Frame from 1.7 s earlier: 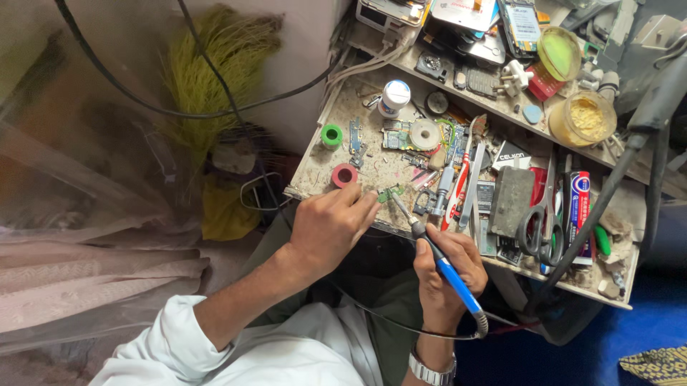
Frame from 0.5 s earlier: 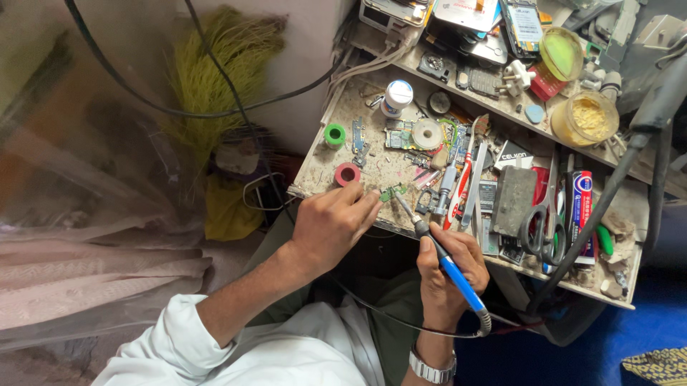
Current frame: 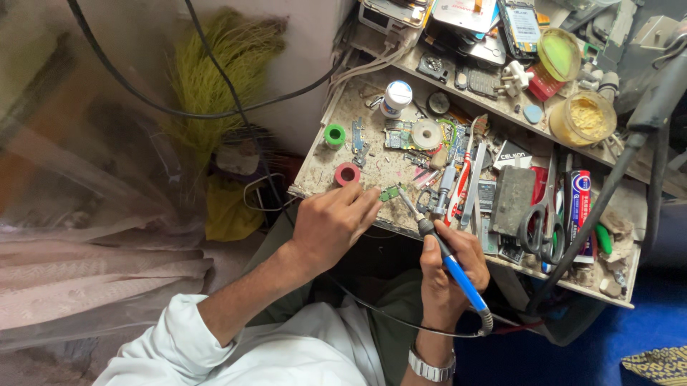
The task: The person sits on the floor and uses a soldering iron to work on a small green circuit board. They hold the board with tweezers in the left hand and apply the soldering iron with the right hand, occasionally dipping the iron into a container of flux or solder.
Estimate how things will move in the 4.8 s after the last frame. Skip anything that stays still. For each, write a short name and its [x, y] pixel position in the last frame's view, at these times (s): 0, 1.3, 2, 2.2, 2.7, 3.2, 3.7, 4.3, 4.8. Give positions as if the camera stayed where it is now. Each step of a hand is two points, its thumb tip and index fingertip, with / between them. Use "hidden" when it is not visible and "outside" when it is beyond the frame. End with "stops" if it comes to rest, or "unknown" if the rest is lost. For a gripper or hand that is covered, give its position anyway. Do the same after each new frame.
blue-handled soldering iron: [441, 250] [452, 250] [520, 328] [532, 343] [525, 340] [497, 306] [454, 263] [413, 189] [412, 190]
metal tweezers: [473, 184] [473, 184] [473, 184] [473, 184] [517, 183] [378, 199] [348, 183] [345, 177] [340, 200]
left hand: [378, 206]/[374, 194] [358, 202]/[368, 186] [469, 193]/[458, 187] [461, 212]/[469, 210] [532, 190]/[543, 178] [375, 162]/[396, 133] [373, 207]/[378, 196] [361, 223]/[351, 222] [355, 212]/[358, 199]
right hand: [427, 236]/[440, 222] [445, 237]/[452, 227] [520, 324]/[528, 315] [537, 340]/[541, 331] [526, 336]/[532, 324] [496, 308]/[504, 290] [443, 262]/[459, 243] [393, 194]/[405, 180] [386, 195]/[401, 185]

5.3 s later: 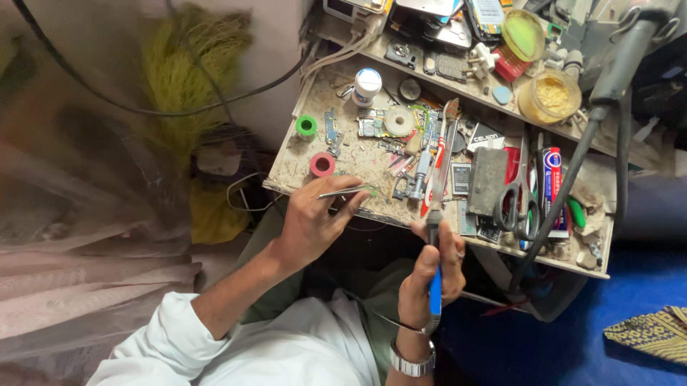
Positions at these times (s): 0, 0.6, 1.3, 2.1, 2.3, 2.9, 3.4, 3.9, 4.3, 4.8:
blue-handled soldering iron: [434, 242] [413, 253] [415, 256] [417, 255] [418, 255] [419, 256] [419, 250] [414, 252] stops
small green circuit board: [363, 189] [363, 188] [355, 182] [358, 177] [356, 177] [365, 166] stops
metal tweezers: [343, 192] [343, 190] [347, 190] [344, 186] [348, 190] [346, 185] [335, 179] [330, 174] stops
left hand: [365, 198]/[357, 183] [364, 193]/[357, 184] [367, 193]/[359, 181] [364, 191]/[358, 180] [369, 194]/[360, 182] [365, 191]/[360, 181] [353, 191]/[351, 183] stops
right hand: [429, 246]/[446, 219] [404, 248]/[416, 231] [409, 249]/[417, 232] [412, 247]/[419, 231] [413, 247]/[420, 233] [413, 247]/[420, 232] [412, 244]/[417, 230] [405, 249]/[410, 235] [400, 250]/[406, 234] [398, 251]/[403, 234]

